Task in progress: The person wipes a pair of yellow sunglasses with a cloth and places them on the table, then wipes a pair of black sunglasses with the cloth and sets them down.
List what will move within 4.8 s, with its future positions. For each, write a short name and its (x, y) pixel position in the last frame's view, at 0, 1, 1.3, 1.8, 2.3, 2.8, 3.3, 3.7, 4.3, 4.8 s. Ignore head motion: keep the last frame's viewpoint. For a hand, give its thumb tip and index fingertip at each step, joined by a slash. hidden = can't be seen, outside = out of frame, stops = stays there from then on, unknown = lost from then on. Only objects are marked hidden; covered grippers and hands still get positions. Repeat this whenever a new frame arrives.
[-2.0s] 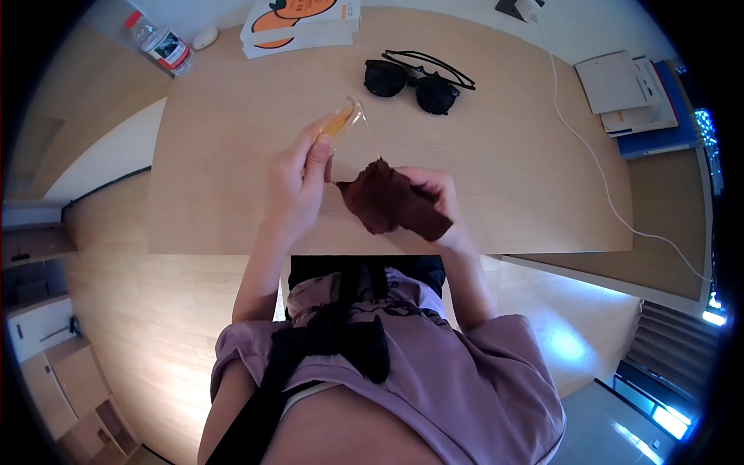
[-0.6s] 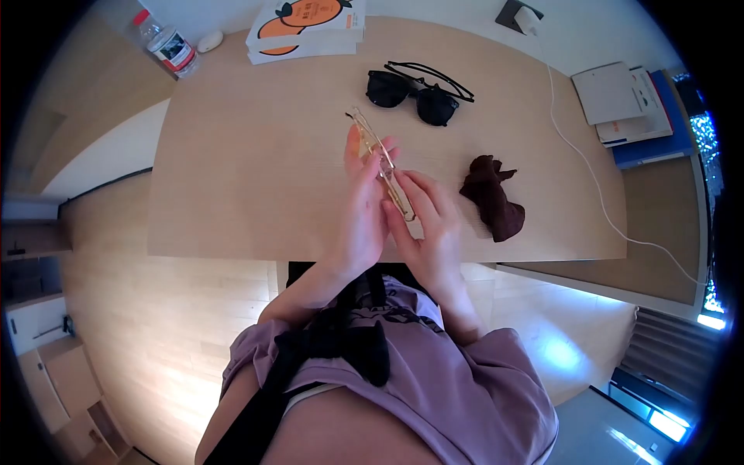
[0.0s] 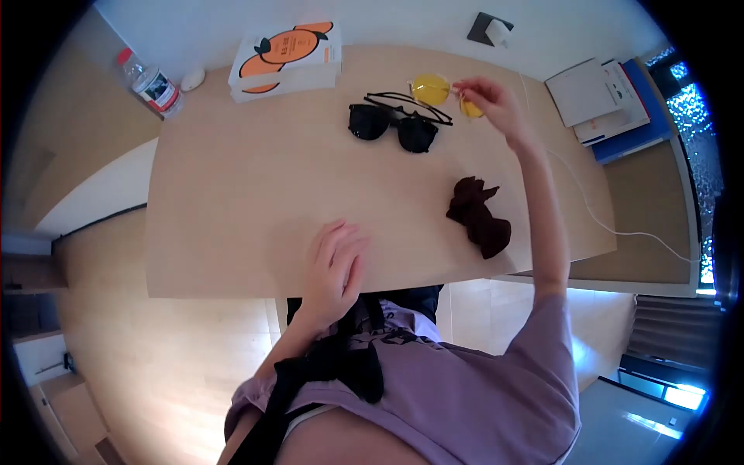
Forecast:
yellow-lens sunglasses: (449, 96) (451, 54) stops
black sunglasses: (408, 107) (408, 107) (408, 107) (408, 107) (449, 81) (392, 237) (383, 252) (379, 255) (406, 252) (327, 192)
left hand: (361, 260)/(368, 238) (350, 260)/(348, 244) (350, 261)/(349, 244) (350, 262)/(349, 246) (349, 261)/(351, 248) (379, 238)/(370, 212) (355, 237)/(348, 239) (305, 218)/(311, 214) (356, 272)/(356, 262) (309, 250)/(312, 244)
right hand: (467, 91)/(458, 87) (467, 59)/(469, 47) (467, 62)/(473, 51) (424, 91)/(425, 90) (461, 84)/(461, 79) (408, 233)/(405, 224) (448, 196)/(438, 194) (462, 201)/(453, 200) (474, 180)/(458, 177) (467, 226)/(487, 204)

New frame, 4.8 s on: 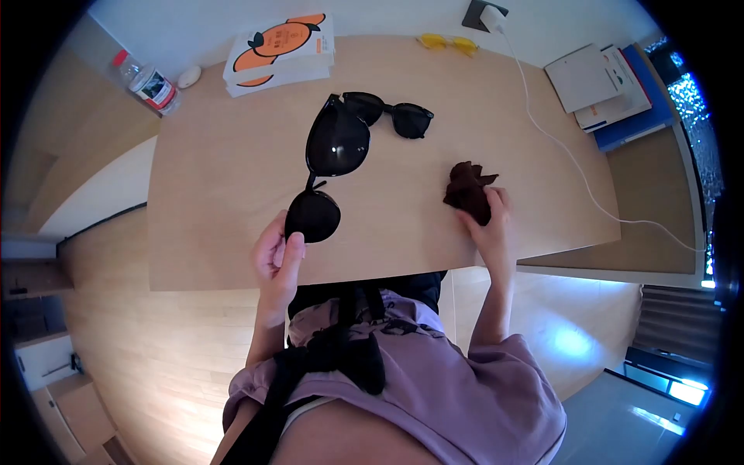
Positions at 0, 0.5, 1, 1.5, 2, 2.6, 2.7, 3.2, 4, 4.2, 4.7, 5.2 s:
black sunglasses: (319, 178) (315, 175) (325, 168) (351, 131) (390, 129) (371, 112) (366, 111) (383, 116) (387, 119) (401, 120) (410, 131) (416, 131)
dark brown cleaning cloth: (470, 193) (474, 199) (453, 195) (423, 196) (402, 198) (332, 195) (324, 199) (357, 202) (365, 187) (382, 196) (389, 191) (393, 197)
left hand: (300, 235)/(304, 230) (297, 233)/(304, 228) (305, 228)/(312, 227) (331, 202)/(344, 199) (367, 218)/(368, 214) (348, 202)/(369, 175) (335, 196)/(356, 167) (343, 210)/(355, 185) (368, 231)/(374, 204) (380, 237)/(387, 208) (381, 236)/(381, 221) (381, 241)/(385, 221)
right hand: (465, 212)/(485, 188) (513, 200)/(490, 178) (471, 189)/(464, 166) (435, 225)/(448, 170) (453, 196)/(401, 176) (313, 236)/(339, 175) (317, 239)/(331, 183) (375, 207)/(373, 189) (380, 192)/(376, 172) (395, 176)/(387, 161) (428, 174)/(400, 164) (415, 176)/(397, 168)

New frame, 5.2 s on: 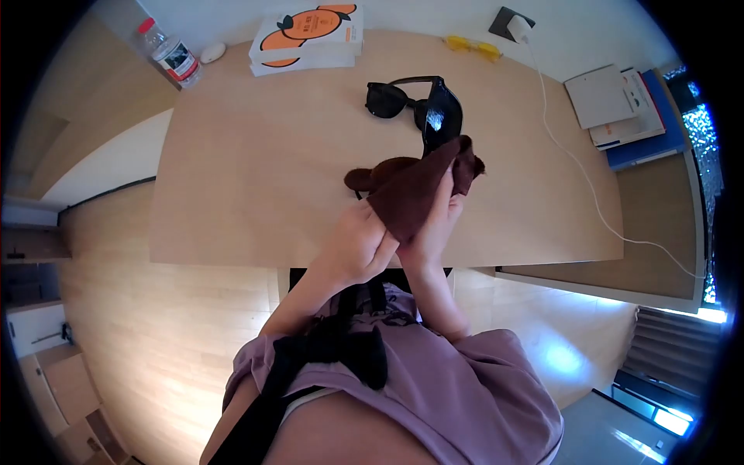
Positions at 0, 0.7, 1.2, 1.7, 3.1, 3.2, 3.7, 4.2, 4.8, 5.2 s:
black sunglasses: (438, 128) (369, 129) (429, 163) (442, 189) (414, 204) (413, 204) (426, 239) (407, 208) (393, 211) (374, 222)
dark brown cleaning cloth: (415, 186) (469, 194) (461, 201) (453, 169) (449, 182) (448, 183) (439, 183) (418, 213) (399, 219) (452, 178)
left hand: (397, 229)/(404, 209) (332, 198)/(352, 210) (381, 224)/(389, 224) (409, 253)/(402, 246) (377, 252)/(372, 248) (373, 251)/(367, 248) (372, 249)/(362, 248) (393, 247)/(348, 246) (388, 245)/(376, 223) (383, 249)/(394, 252)
right hand: (439, 167)/(421, 158) (529, 181)/(498, 161) (452, 192)/(447, 172) (459, 156)/(436, 133) (460, 175)/(455, 155) (465, 176)/(452, 158) (483, 180)/(462, 166) (424, 228)/(424, 199) (399, 241)/(396, 206) (483, 179)/(457, 160)

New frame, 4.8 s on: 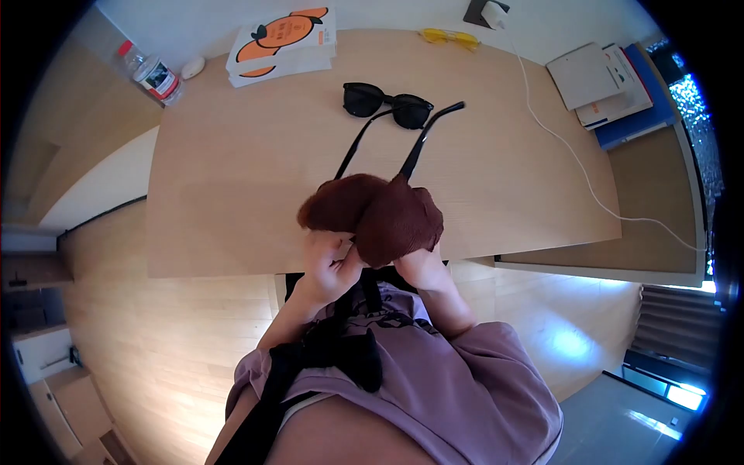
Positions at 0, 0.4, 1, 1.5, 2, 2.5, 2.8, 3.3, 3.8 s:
black sunglasses: (372, 209) (354, 222) (344, 218) (346, 227) (371, 249) (365, 247) (369, 249) (376, 252) (369, 257)
dark brown cleaning cloth: (377, 216) (429, 170) (437, 162) (425, 161) (375, 183) (383, 182) (441, 161) (443, 157) (487, 160)
left hand: (371, 243)/(356, 222) (366, 248)/(375, 250) (373, 244)/(378, 241) (371, 256)/(362, 259) (372, 283)/(367, 260) (367, 213)/(371, 235) (370, 216)/(373, 245) (379, 218)/(381, 246) (381, 223)/(381, 247)
right hand: (379, 239)/(372, 203) (461, 168)/(432, 152) (461, 122)/(446, 112) (443, 153)/(425, 140) (366, 188)/(365, 170) (376, 182)/(376, 168) (423, 165)/(434, 146) (456, 147)/(464, 136) (521, 151)/(513, 146)

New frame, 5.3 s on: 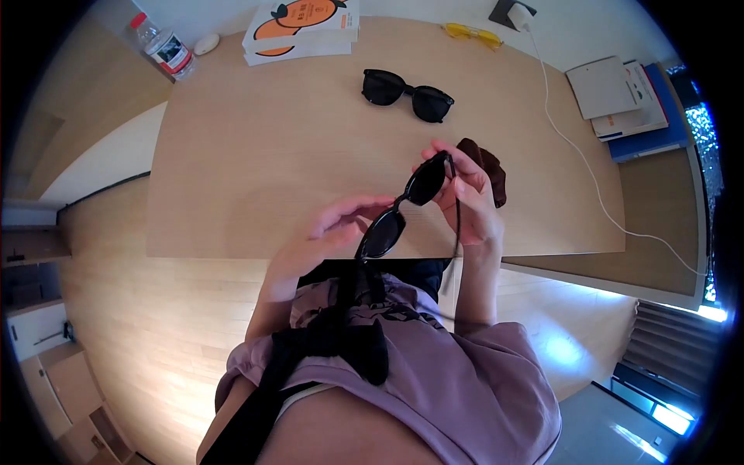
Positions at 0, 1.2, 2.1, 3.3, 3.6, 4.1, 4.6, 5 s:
black sunglasses: (402, 202) (420, 196) (466, 38) (475, 41) stops
black sunglasses: (407, 94) (407, 94) (407, 94) (407, 94) (410, 96) (382, 98) (335, 162) (332, 180)
dark brown cleaning cloth: (486, 172) (486, 172) (486, 172) (486, 172) (486, 172) (474, 178) (474, 179) (502, 198)
left hand: (359, 227)/(387, 198) (379, 205)/(405, 188) (340, 222)/(340, 212) (343, 219)/(343, 206) (398, 99)/(405, 76) (381, 102)/(373, 96) (334, 164)/(322, 163) (329, 184)/(319, 182)
right hand: (455, 185)/(435, 146) (399, 222)/(417, 147) (479, 38)/(467, 25) (490, 43)/(484, 37) (488, 135)/(487, 128) (467, 193)/(483, 176) (481, 196)/(487, 193) (524, 239)/(534, 238)

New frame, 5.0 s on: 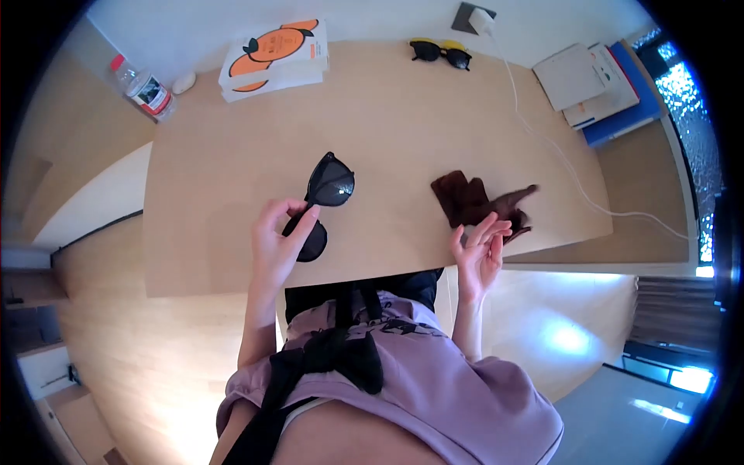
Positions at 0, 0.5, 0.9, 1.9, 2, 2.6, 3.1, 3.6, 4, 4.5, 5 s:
black sunglasses: (317, 207) (333, 206) (340, 212) (337, 216) (340, 217) (365, 207) (371, 195) (379, 205) (369, 205) (374, 215) (387, 211)
dark brown cleaning cloth: (479, 205) (473, 206) (488, 211) (424, 236) (423, 219) (403, 213) (399, 193) (418, 198) (406, 206) (416, 201) (419, 194)
left hand: (315, 213)/(305, 212) (331, 209)/(321, 209) (339, 215)/(331, 216) (331, 225)/(324, 225) (333, 227)/(325, 226) (357, 221)/(348, 216) (368, 214)/(361, 211) (378, 220)/(372, 218) (363, 219)/(359, 218) (368, 227)/(361, 223) (376, 228)/(370, 228)
right hand: (507, 239)/(516, 237) (485, 226)/(485, 202) (502, 194)/(510, 196) (431, 224)/(416, 204) (417, 221)/(404, 200) (368, 231)/(375, 189) (401, 187)/(399, 165) (414, 186)/(412, 174) (424, 189)/(397, 173) (395, 207)/(408, 166) (409, 186)/(414, 167)

